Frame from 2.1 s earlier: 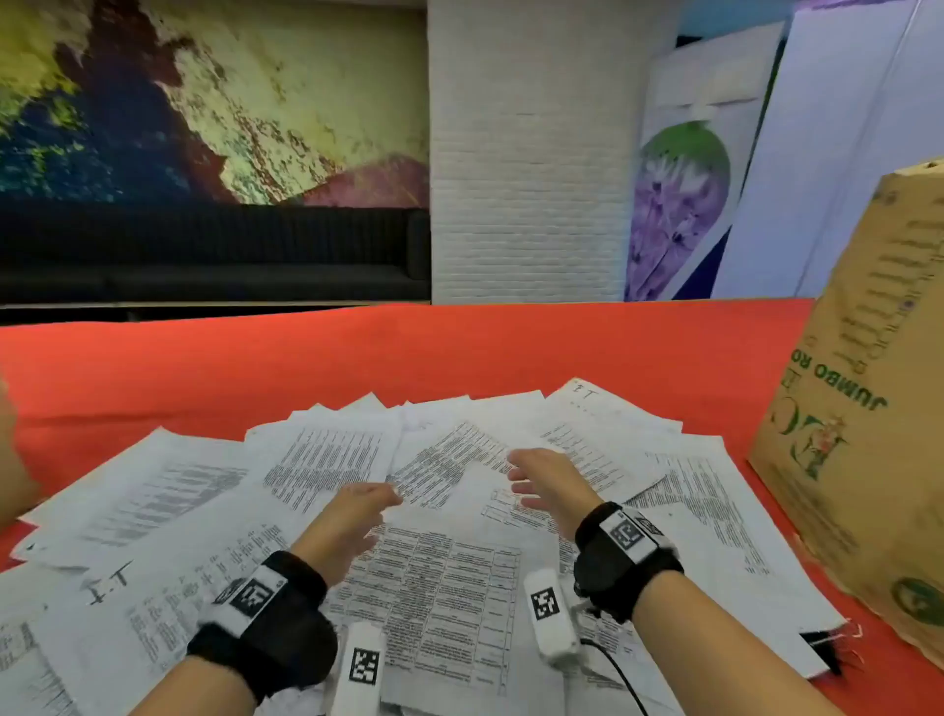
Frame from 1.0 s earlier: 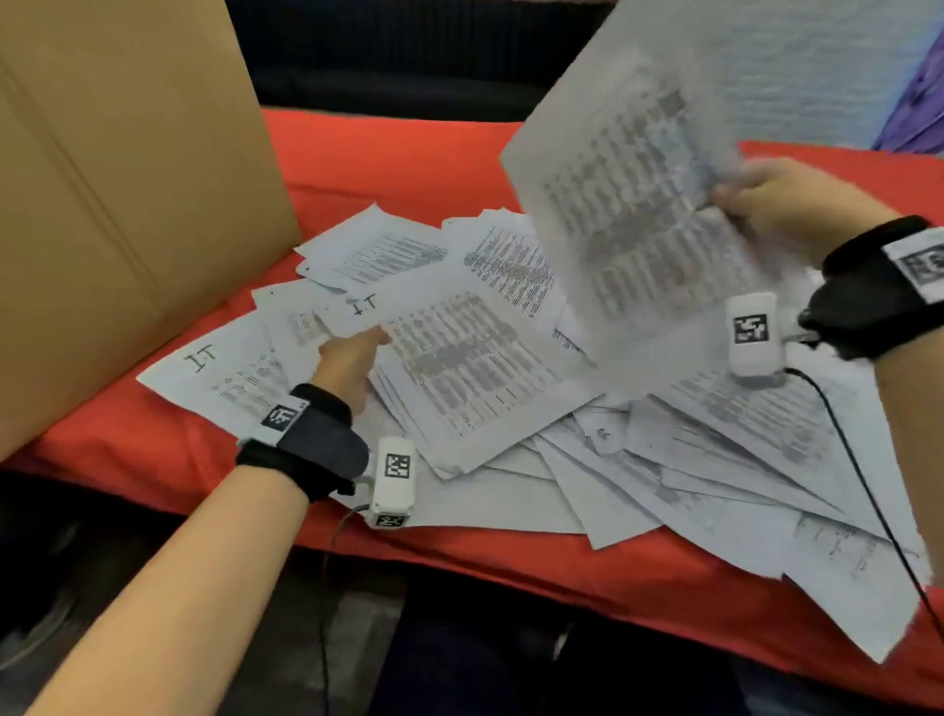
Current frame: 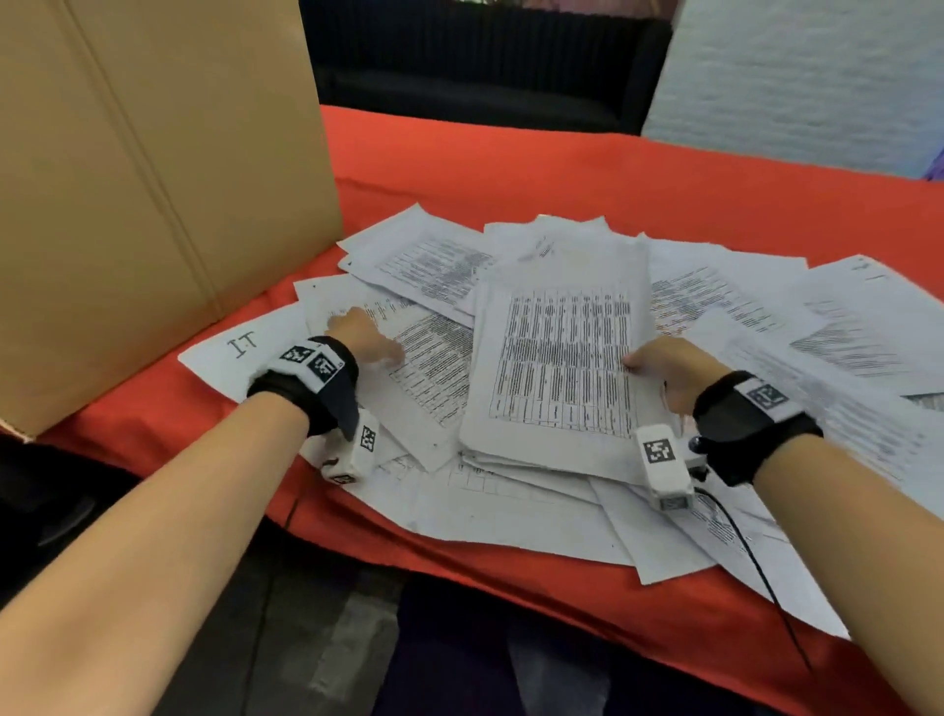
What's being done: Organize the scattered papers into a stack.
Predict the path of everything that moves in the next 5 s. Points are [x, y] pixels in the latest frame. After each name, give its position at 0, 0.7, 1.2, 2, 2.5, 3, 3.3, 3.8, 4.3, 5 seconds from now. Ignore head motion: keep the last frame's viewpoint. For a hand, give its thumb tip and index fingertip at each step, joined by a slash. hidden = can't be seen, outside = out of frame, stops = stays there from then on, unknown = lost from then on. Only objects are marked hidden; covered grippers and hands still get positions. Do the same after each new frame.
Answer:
stack of printed papers: [561, 359] [630, 402] [612, 368] [629, 329] [622, 335] [647, 327] [637, 325] [625, 339] [608, 341] [613, 339]
printed sheet: [420, 369] [563, 267] [626, 241] hidden hidden hidden hidden hidden hidden hidden
few printed sheets: [420, 263] [420, 263] [420, 263] [442, 244] [692, 57] [547, 253] [528, 154] [611, 339] hidden hidden
printed sheets marked I.T: [251, 354] [251, 354] [251, 354] [251, 354] [251, 354] [251, 354] [251, 354] [251, 354] [292, 378] [495, 99]
left hand: [406, 355]/[366, 336] [498, 163]/[533, 188] [510, 267]/[533, 267] [514, 282]/[496, 286] [640, 10]/outside [533, 309]/[539, 320] [465, 169]/[484, 187] [543, 336]/[538, 338] [279, 338]/[180, 368] [391, 95]/[393, 68]
right hand: [617, 368]/[612, 366] [648, 382]/[633, 370] [661, 366]/[639, 362] [672, 368]/[662, 346] [677, 373]/[667, 351] [723, 328]/[679, 325] [669, 376]/[667, 342] [704, 312]/[672, 330] [650, 368]/[644, 351] [655, 376]/[649, 344]

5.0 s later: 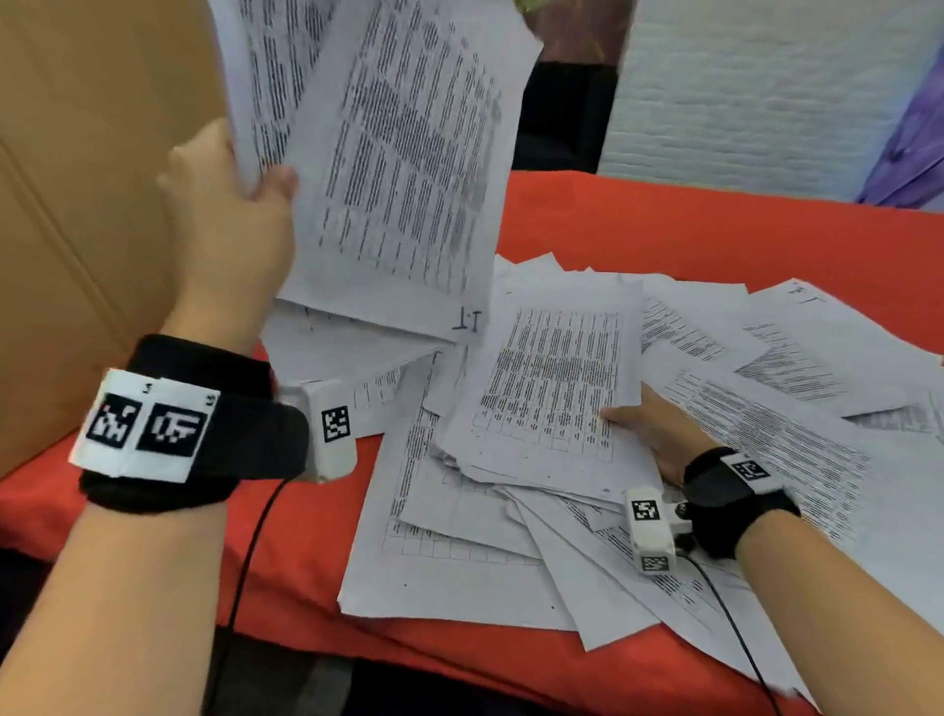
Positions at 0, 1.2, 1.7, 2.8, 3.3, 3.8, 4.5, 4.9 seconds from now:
stack of printed papers: [553, 381] [537, 406] [563, 274] [588, 218] [553, 210] [582, 352] [565, 370] [550, 380]
printed sheets marked I.T: [391, 162] [540, 405] hidden hidden hidden hidden hidden hidden
few printed sheets: hidden [371, 303] [371, 303] [371, 303] [371, 303] [356, 339] [412, 269] [516, 110]
left hand: [284, 163]/[287, 136] [484, 331]/[455, 331] [466, 203]/[469, 191] [509, 155]/[491, 146] [467, 181]/[486, 201] [341, 339]/[286, 352] [418, 312]/[404, 306] [460, 42]/[440, 38]
right hand: [599, 414]/[593, 381] [589, 401]/[575, 388] [638, 265]/[638, 243] [671, 201]/[666, 188] [606, 276]/[615, 264] [632, 386]/[627, 379] [625, 387]/[614, 373] [614, 394]/[602, 388]

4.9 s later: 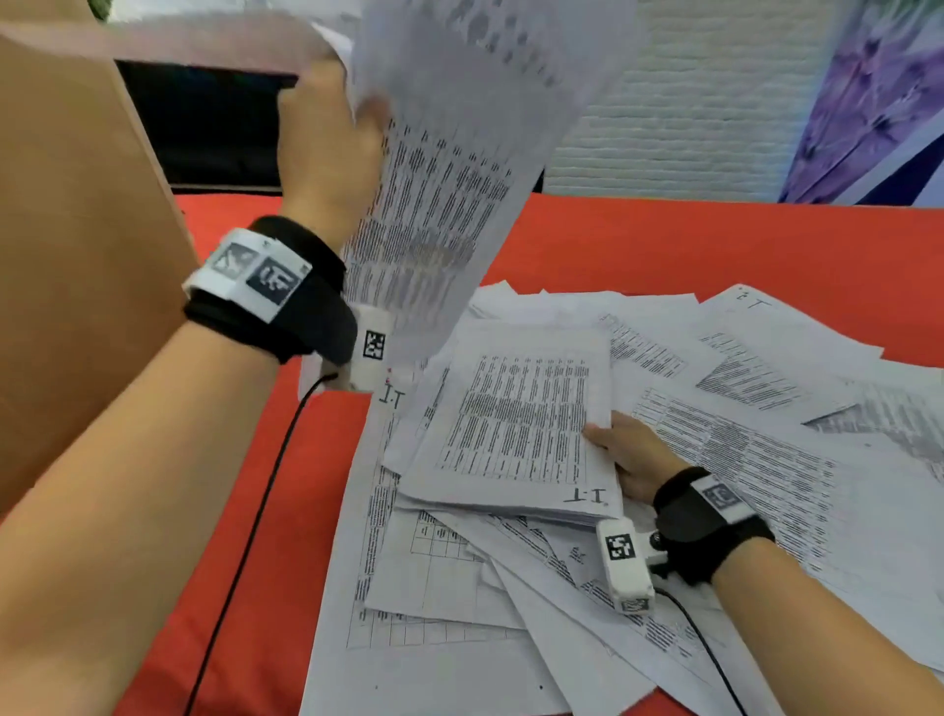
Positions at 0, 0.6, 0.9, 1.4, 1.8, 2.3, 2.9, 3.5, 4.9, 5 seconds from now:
stack of printed papers: [516, 418] [539, 431] [537, 437] [478, 455] [533, 421] [533, 410] [584, 234] [543, 319] [555, 453] [560, 465]
few printed sheets: [443, 162] [519, 326] [418, 163] [427, 300] [534, 395] hidden hidden hidden hidden hidden
printed sheet: hidden hidden [541, 402] [613, 426] [654, 300] [533, 397] hidden hidden hidden hidden
bundle of printed sheets: hidden hidden hidden [428, 627] [428, 627] [428, 627] [428, 627] [428, 627] [432, 304] [433, 277]
left hand: [378, 90]/[358, 85] [430, 229]/[433, 239] [374, 173]/[378, 178] [396, 312]/[400, 306] [456, 381]/[454, 367] [481, 389]/[453, 389] [459, 249]/[461, 232] [433, 303]/[448, 316] unknown
right hand: [583, 426]/[570, 420] [589, 408]/[589, 414] [604, 428]/[608, 429] [677, 396]/[668, 406] [701, 342]/[683, 339] [575, 409]/[593, 411] [633, 284]/[643, 255] [577, 359]/[574, 356] [595, 443]/[598, 447] [596, 443]/[599, 453]

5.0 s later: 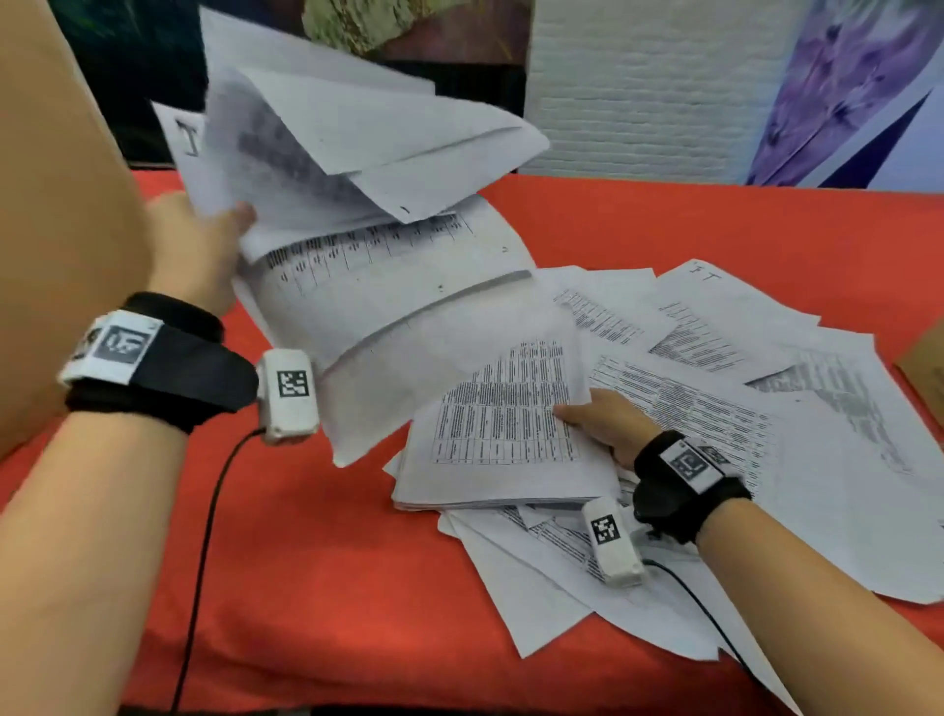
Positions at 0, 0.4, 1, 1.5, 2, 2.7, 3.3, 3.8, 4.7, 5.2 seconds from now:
stack of printed papers: [506, 413] hidden hidden hidden [601, 420] [601, 420] [500, 407] [483, 215] [368, 256] [337, 258]
bundle of printed sheets: [383, 236] [495, 445] [533, 420] [581, 365] [536, 334] [551, 261] [496, 403] hidden hidden hidden
left hand: [254, 203]/[249, 197] [415, 383]/[417, 381] [424, 442]/[430, 420] [403, 416]/[411, 409] [467, 312]/[471, 330] [453, 262]/[456, 240] [431, 395]/[401, 380] [388, 261]/[399, 246] [346, 276]/[363, 272] [355, 285]/[352, 280]
right hand: [551, 404]/[554, 414] [574, 373]/[558, 390] [604, 409]/[601, 406] [654, 382]/[641, 385] [604, 331]/[595, 322] [577, 301]/[597, 275] [551, 397]/[571, 400] [541, 283]/[552, 251] [477, 284]/[484, 267] [406, 178]/[454, 24]

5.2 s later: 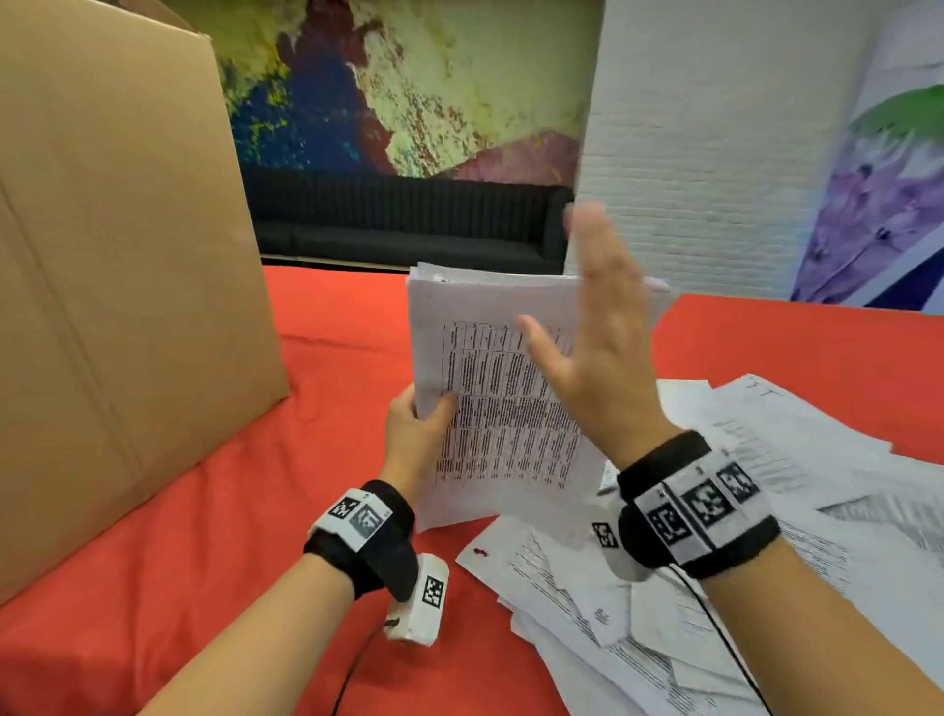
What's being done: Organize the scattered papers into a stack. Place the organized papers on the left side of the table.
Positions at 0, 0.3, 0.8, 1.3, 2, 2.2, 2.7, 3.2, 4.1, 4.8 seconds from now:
stack of printed papers: [509, 399] [506, 403] [533, 416] [580, 540] [559, 558] [558, 560] [561, 557] [576, 365] [456, 400] [324, 520]
printed sheet marked I.T: hidden hidden [498, 303] [574, 487] [746, 390] [676, 382] [553, 539] hidden hidden hidden
left hand: [455, 389]/[454, 386] [456, 397]/[461, 387] [445, 405]/[455, 415] [485, 488]/[480, 483] [477, 519]/[485, 519] [477, 517]/[483, 518] [492, 513]/[496, 506] [462, 361]/[465, 327] [370, 389]/[385, 386] [388, 448]/[366, 424]
right hand: [525, 320]/[574, 223] [494, 298]/[477, 276] [571, 303]/[576, 304] [666, 446]/[679, 478] [823, 396]/[806, 389] [727, 431]/[714, 424] [613, 532]/[620, 539] [624, 362]/[619, 349] [502, 400]/[504, 399] [471, 492]/[503, 445]

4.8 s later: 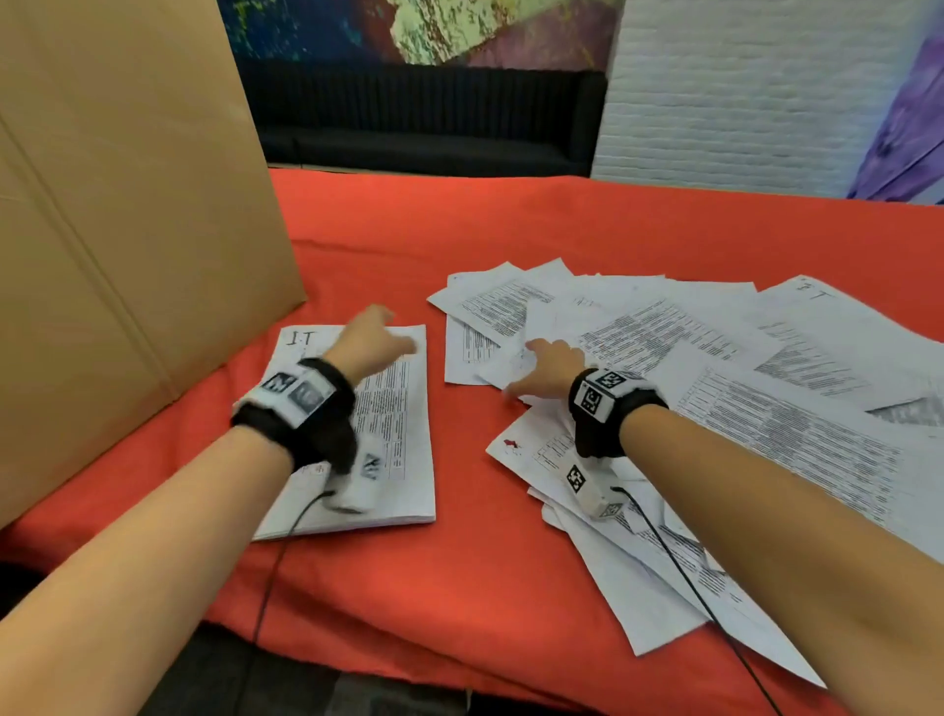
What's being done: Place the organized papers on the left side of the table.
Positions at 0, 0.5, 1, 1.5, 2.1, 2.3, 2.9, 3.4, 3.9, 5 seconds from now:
loose bunch of printed papers: [501, 310] [519, 297] [535, 198] [679, 283] [693, 368] [679, 351] [611, 394] [608, 407] [547, 337] [544, 319]
printed sheet: hidden hidden hidden hidden hidden [772, 338] [923, 269] [628, 411] hidden hidden
few printed sheets: hidden hidden hidden hidden hidden hidden hidden [809, 363] [787, 378] [764, 319]
left hand: [410, 347]/[387, 324] [522, 331]/[504, 334] [515, 238]/[510, 229] [604, 351]/[612, 344] [624, 425]/[632, 380] [609, 404]/[622, 390] [555, 413]/[535, 389] [538, 383]/[557, 386] [524, 386]/[528, 382] [514, 371]/[532, 364]
right hand: [498, 393]/[530, 348] [589, 389]/[573, 354] [656, 346]/[668, 329] [870, 388]/[875, 408] [772, 376]/[749, 381] [767, 384]/[771, 382] outside/[942, 342] [705, 375]/[697, 385] [792, 403]/[799, 402] [786, 376]/[779, 377]

